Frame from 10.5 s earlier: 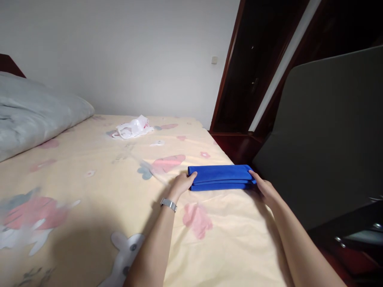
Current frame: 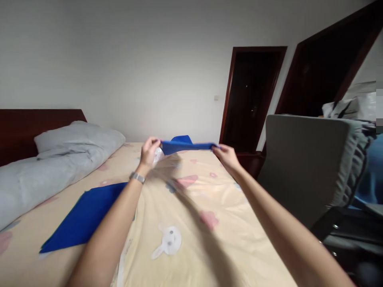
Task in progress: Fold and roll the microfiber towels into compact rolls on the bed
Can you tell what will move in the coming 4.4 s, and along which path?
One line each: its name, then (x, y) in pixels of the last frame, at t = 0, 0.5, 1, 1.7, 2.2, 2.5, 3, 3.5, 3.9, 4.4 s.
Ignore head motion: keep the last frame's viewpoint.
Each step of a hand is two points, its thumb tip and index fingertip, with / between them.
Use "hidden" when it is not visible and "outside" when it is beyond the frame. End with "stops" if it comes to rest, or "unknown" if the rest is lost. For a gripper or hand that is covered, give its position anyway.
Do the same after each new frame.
blue microfiber towel: (183, 145) (182, 200) (185, 215) (186, 215) (186, 215) (185, 214) (185, 208) stops
left hand: (158, 141)/(160, 141) (153, 227)/(154, 227) (156, 250)/(156, 252) (157, 247)/(154, 255) (154, 248)/(154, 245) (162, 262)/(168, 254) (156, 245)/(156, 245) (159, 239)/(156, 230) (158, 238)/(154, 228) (156, 239)/(156, 230)
right hand: (212, 146)/(212, 151) (212, 230)/(209, 235) (218, 248)/(223, 256) (215, 247)/(225, 258) (220, 251)/(227, 253) (216, 258)/(213, 250) (218, 238)/(217, 241) (215, 237)/(216, 235) (217, 238)/(216, 238) (217, 237)/(217, 232)

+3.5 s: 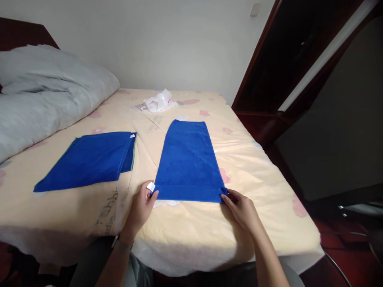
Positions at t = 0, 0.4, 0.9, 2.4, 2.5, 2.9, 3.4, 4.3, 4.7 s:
left hand: (157, 191)/(154, 182) (156, 191)/(152, 180) (153, 192)/(153, 184) (152, 191)/(151, 190) (154, 191)/(154, 192) (158, 194)/(151, 202) (159, 192)/(159, 193) (152, 192)/(156, 186) (148, 189)/(152, 186)
right hand: (222, 194)/(222, 191) (224, 195)/(222, 194) (225, 195)/(226, 189) (229, 196)/(230, 206) (227, 197)/(228, 204) (229, 193)/(227, 195) (224, 191)/(224, 191) (228, 198)/(224, 185) (237, 190)/(231, 190)

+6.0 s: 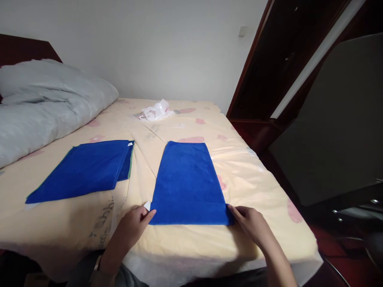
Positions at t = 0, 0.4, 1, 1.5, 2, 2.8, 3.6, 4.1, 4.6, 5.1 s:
blue microfiber towel: (189, 184) (188, 184) (188, 184) (188, 184) (188, 176) (189, 184) (189, 186) (190, 188) (191, 187) (189, 193)
left hand: (155, 211)/(142, 222) (154, 208)/(142, 218) (154, 208)/(150, 204) (152, 217)/(159, 202) (155, 202)/(157, 199) (156, 201)/(150, 195) (153, 212)/(158, 200) (155, 203)/(153, 208) (160, 202)/(155, 194) (147, 205)/(151, 197)
right hand: (229, 205)/(230, 218) (227, 204)/(233, 218) (223, 202)/(224, 202) (224, 208)/(219, 197) (229, 197)/(225, 201) (223, 201)/(224, 196) (225, 204)/(223, 197) (229, 199)/(225, 202) (225, 199)/(224, 195) (227, 211)/(223, 205)

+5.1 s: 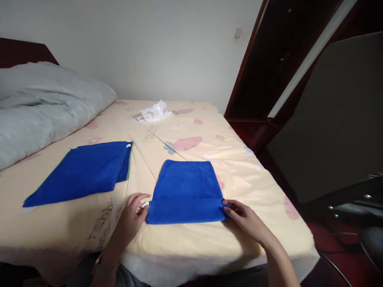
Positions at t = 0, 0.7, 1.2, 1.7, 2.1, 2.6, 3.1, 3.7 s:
blue microfiber towel: (188, 193) (188, 183) (189, 192) (190, 199) (190, 199) (190, 199) (191, 197) (188, 186)
left hand: (146, 205)/(150, 198) (153, 200)/(153, 189) (155, 201)/(150, 210) (155, 204)/(153, 202) (152, 219)/(159, 205) (156, 200)/(154, 200) (153, 206)/(156, 191) (165, 188)/(164, 183)
right hand: (226, 209)/(222, 204) (224, 194)/(220, 193) (225, 196)/(225, 195) (225, 203)/(223, 202) (225, 209)/(222, 199) (225, 200)/(224, 197) (226, 210)/(219, 197) (218, 185)/(218, 187)

